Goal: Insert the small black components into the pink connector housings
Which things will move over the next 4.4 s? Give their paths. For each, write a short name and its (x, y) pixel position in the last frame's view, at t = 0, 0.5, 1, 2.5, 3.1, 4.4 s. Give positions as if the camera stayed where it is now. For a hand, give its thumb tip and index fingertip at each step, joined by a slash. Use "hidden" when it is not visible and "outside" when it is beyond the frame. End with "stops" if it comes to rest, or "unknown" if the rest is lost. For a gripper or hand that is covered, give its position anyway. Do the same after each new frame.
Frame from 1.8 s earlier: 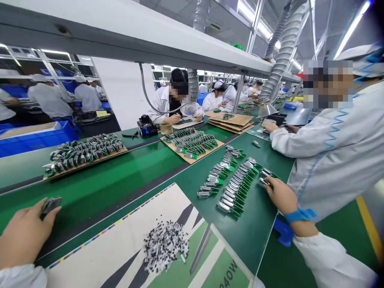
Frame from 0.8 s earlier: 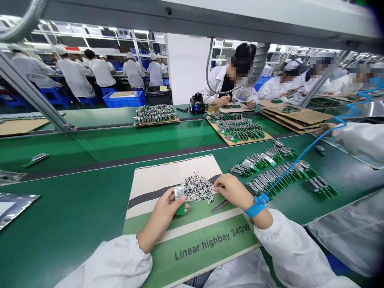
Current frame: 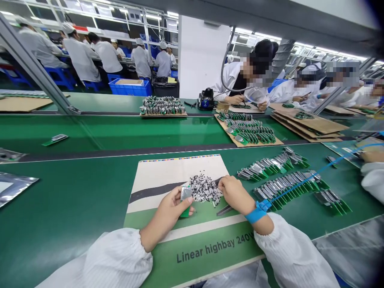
green circuit board with silver module: (186, 199) (186, 199) (190, 199) (194, 204) stops
left hand: (195, 196)/(193, 192) (195, 197)/(193, 193) (197, 202)/(197, 195) (199, 208)/(198, 207) stops
right hand: (224, 186)/(220, 190) (225, 182)/(221, 183) (203, 184)/(203, 186) (199, 198)/(192, 196) (197, 197)/(191, 198) (200, 199)/(194, 198)

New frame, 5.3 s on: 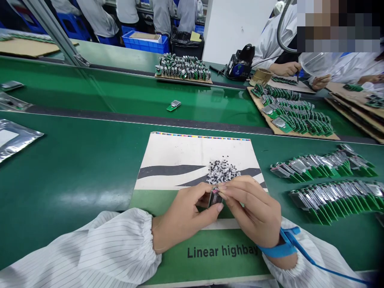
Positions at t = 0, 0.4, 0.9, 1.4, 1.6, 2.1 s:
green circuit board with silver module: (215, 198) (216, 199) (215, 199) (214, 200) (215, 200) (230, 188)
left hand: (220, 206)/(221, 202) (220, 205)/(218, 204) (220, 205)/(219, 203) (218, 206)/(218, 206) (219, 206)/(219, 204) (227, 195)/(236, 161)
right hand: (226, 195)/(219, 194) (226, 194)/(222, 190) (224, 194)/(222, 193) (222, 194)/(223, 194) (223, 195)/(224, 196) (235, 192)/(232, 182)

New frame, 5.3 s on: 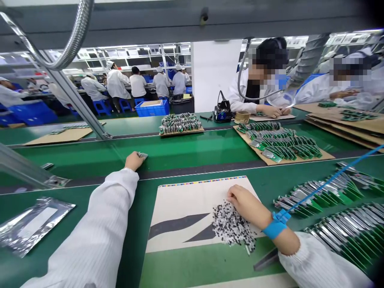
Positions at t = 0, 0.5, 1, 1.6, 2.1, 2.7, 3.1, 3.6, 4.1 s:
green circuit board with silver module: hidden (165, 181) (204, 264) (207, 269) (207, 269) (209, 270) (210, 274) (214, 281) (217, 286)
green circuit board with silver module: hidden (180, 198) (226, 268) (231, 268) (231, 268) (231, 268) (230, 270) (232, 274) (232, 273)
right hand: (231, 197)/(230, 202) (238, 199)/(234, 201) (249, 257)/(247, 262) (243, 270)/(239, 271) (243, 272)/(239, 275) (243, 274)/(238, 278) (241, 271)/(244, 274) (240, 267)/(248, 269) (236, 264)/(248, 269)

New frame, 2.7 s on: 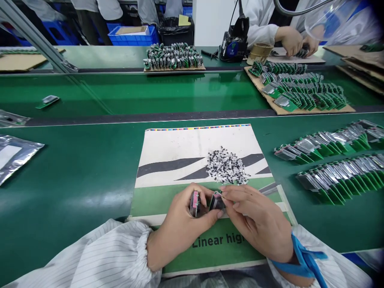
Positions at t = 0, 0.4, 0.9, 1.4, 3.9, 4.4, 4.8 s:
green circuit board with silver module: (195, 203) (196, 206) (199, 211) (202, 214) hidden (127, 128) (159, 172)
green circuit board with silver module: (48, 102) (48, 102) (48, 102) (48, 102) hidden (150, 130) (188, 190)
left hand: (220, 212)/(201, 209) (218, 211)/(202, 210) (218, 214)/(205, 216) (218, 213)/(206, 218) unknown
right hand: (230, 206)/(226, 209) (228, 203)/(233, 206) (228, 201)/(238, 202) (224, 199)/(237, 202) (255, 166)/(253, 171) (242, 166)/(244, 166) (242, 167)/(245, 169)

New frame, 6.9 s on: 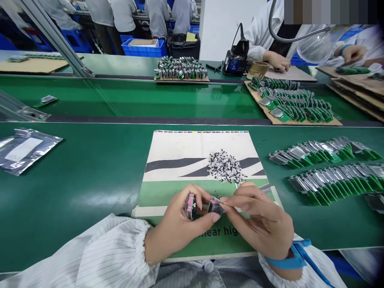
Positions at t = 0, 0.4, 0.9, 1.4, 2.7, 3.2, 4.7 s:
green circuit board with silver module: (190, 206) (191, 207) (191, 206) (192, 208) (197, 219) (190, 216) (185, 174)
green circuit board with silver module: (215, 207) (215, 207) (216, 207) (216, 206) (215, 206) (216, 204) (365, 199)
left hand: (216, 213)/(198, 211) (216, 212)/(199, 211) (216, 212)/(199, 211) (216, 213)/(199, 213) (216, 215)/(205, 222) (210, 209)/(202, 218) (205, 175)/(193, 174)
right hand: (230, 206)/(234, 209) (228, 206)/(234, 207) (227, 205)/(241, 211) (227, 205)/(235, 198) (224, 206)/(239, 205) (218, 210)/(220, 203) (360, 194)/(360, 197)

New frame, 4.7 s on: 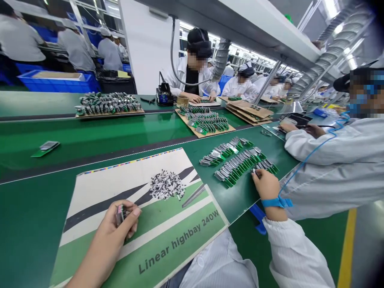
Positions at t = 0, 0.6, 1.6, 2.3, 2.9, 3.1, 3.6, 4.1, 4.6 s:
green circuit board with silver module: (121, 214) (124, 215) (78, 168) (94, 133) (140, 236) (146, 243) (147, 254) stops
green circuit board with silver module: (46, 149) (46, 149) (46, 149) (96, 129) (150, 230) (156, 234) (152, 239) stops
left hand: (142, 206)/(133, 209) (140, 207)/(136, 205) (92, 164)/(86, 165) (110, 136)/(101, 137) (164, 237)/(144, 239) (167, 244)/(149, 249) (165, 249)/(147, 258) (166, 248)/(149, 256) (165, 246)/(149, 257)
right hand: (252, 171)/(254, 173) (195, 188)/(196, 191) (182, 200)/(181, 203) (179, 193)/(177, 195) (185, 208)/(184, 210) (180, 221)/(176, 226) (172, 235)/(167, 241) (175, 241)/(165, 248) (169, 238)/(172, 236)

